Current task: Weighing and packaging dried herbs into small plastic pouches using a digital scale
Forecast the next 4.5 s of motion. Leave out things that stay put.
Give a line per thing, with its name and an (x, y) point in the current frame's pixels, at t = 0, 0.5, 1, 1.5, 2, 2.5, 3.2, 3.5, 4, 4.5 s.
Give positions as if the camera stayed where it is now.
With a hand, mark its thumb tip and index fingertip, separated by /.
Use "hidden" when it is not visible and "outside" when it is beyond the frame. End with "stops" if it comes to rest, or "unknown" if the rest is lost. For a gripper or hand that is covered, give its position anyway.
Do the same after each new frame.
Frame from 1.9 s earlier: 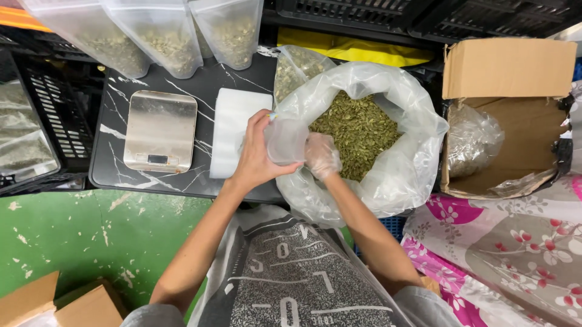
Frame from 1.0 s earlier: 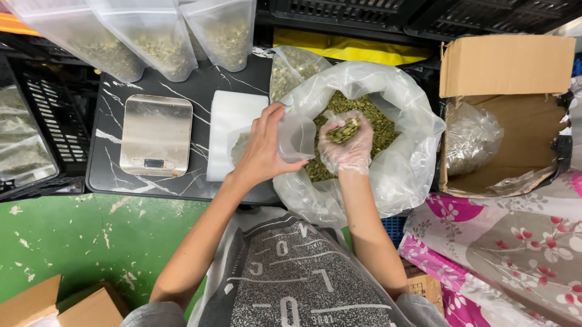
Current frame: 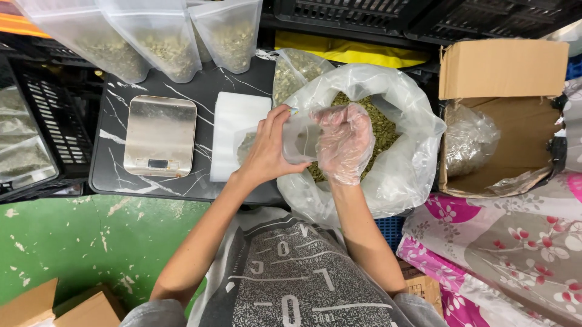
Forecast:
translucent zip pouch of green herbs: (295, 139) (287, 136) (281, 134) (285, 132) (289, 132) (283, 132) stops
left hand: (310, 167)/(292, 116) (299, 163)/(287, 109) (288, 164)/(280, 106) (289, 161)/(288, 103) (293, 162)/(293, 104) (290, 162)/(285, 103) stops
right hand: (350, 107)/(346, 112) (319, 141)/(334, 152) (298, 134)/(299, 139) (351, 124)/(341, 126) (355, 109)/(349, 113) (313, 107)/(320, 109) (318, 125)/(320, 126) (306, 142)/(307, 137) (327, 134)/(318, 131) (353, 124)/(349, 124)

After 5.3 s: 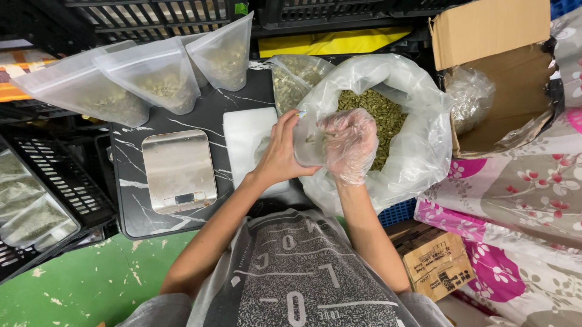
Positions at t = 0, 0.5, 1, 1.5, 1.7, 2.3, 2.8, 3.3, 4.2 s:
translucent zip pouch of green herbs: (305, 142) (301, 141) (289, 138) (276, 142) (251, 139) (156, 161) (161, 157) stops
left hand: (319, 168)/(301, 116) (315, 167)/(295, 117) (308, 161)/(280, 111) (296, 161)/(260, 114) (277, 153)/(228, 115) (194, 166)/(103, 153) (112, 181)/(94, 167) (104, 198)/(102, 188) (132, 170)/(130, 169)
right hand: (346, 108)/(340, 116) (326, 119)/(320, 123) (356, 116)/(349, 113) (340, 128)/(342, 115) (320, 124)/(319, 110) (154, 176)/(146, 135) (182, 175)/(177, 127) (184, 174)/(181, 134) (192, 146)/(191, 147)

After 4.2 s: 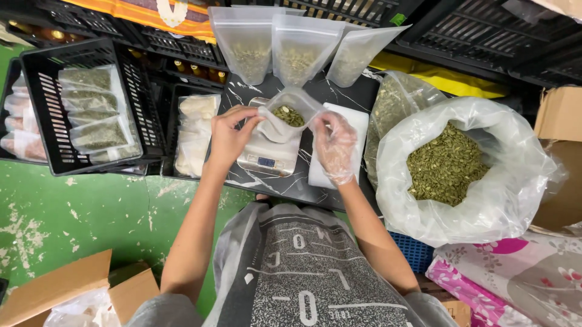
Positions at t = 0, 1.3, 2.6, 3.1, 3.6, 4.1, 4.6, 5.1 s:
left hand: (263, 117)/(263, 116) (238, 110)/(235, 101) (416, 152)/(414, 143) (416, 148)/(419, 141) (410, 147)/(414, 141) (406, 145)/(411, 141) (396, 148)/(400, 144) (340, 153)/(336, 140)
right hand: (318, 117)/(315, 118) (335, 122)/(333, 111) (415, 152)/(406, 155) (457, 154)/(454, 151) (457, 146)/(454, 142) (478, 139)/(473, 151) (477, 139)/(475, 165) (418, 69)/(433, 105)

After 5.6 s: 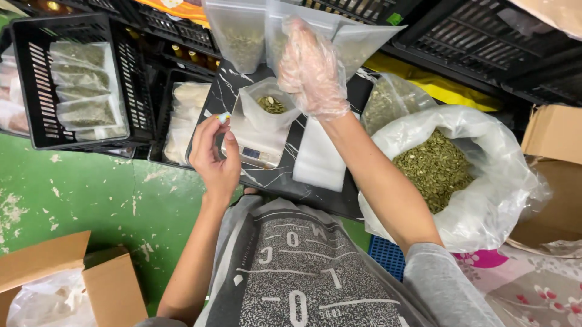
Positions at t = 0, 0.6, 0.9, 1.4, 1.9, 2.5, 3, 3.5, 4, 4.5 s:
left hand: (226, 131)/(223, 121) (219, 126)/(219, 116) (223, 123)/(221, 113) (215, 121)/(212, 112) (210, 118)/(206, 109) (209, 114)/(205, 105) stops
right hand: (300, 30)/(288, 32) (291, 18)/(303, 61) (294, 24)/(287, 36) (288, 18)/(301, 65) (301, 18)/(304, 56) (300, 20)/(311, 64) (291, 21)/(305, 62) (292, 18)/(309, 61) (280, 19)/(302, 62) (287, 17)/(293, 62)

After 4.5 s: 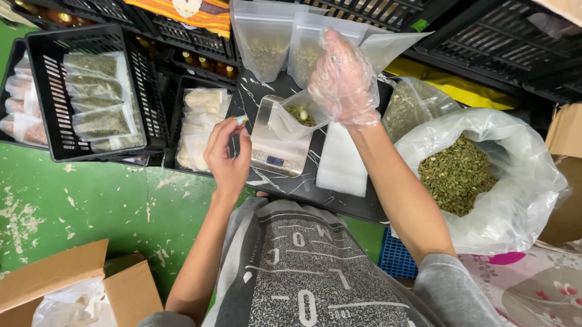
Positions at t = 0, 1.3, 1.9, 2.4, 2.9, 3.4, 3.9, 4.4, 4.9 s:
left hand: (241, 130)/(242, 124) (241, 127)/(243, 120) (242, 128)/(243, 121) (242, 128)/(243, 122) (242, 129)/(244, 123) (257, 136)/(258, 129) (340, 154)/(340, 150) (420, 166)/(425, 163) (437, 176)/(444, 174)
right hand: (331, 34)/(337, 77) (327, 37)/(328, 77) (329, 38)/(340, 75) (332, 36)/(343, 79) (308, 56)/(319, 73) (316, 66)/(336, 102) (459, 93)/(443, 120) (429, 165)/(433, 165) (411, 165)/(408, 165)

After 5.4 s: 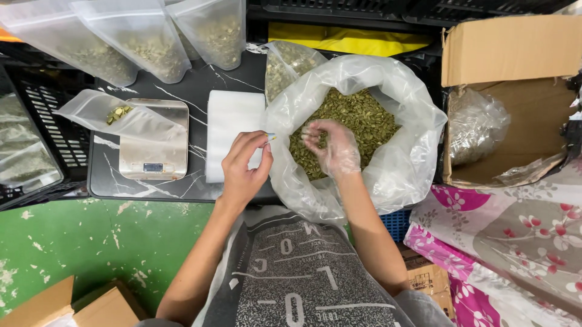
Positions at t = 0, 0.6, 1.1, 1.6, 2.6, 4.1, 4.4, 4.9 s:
left hand: (266, 142)/(269, 140) (258, 148)/(262, 146) (262, 153)/(267, 151) (231, 159)/(236, 158) (52, 173)/(54, 170) (44, 166)/(47, 161) (43, 165)/(46, 161) (41, 162)/(42, 157)
right hand: (313, 123)/(309, 127) (297, 143)/(298, 146) (341, 117)/(344, 130) (315, 98)/(323, 125) outside/(39, 82) outside/(42, 73) outside/(30, 80) (9, 18)/(53, 68)

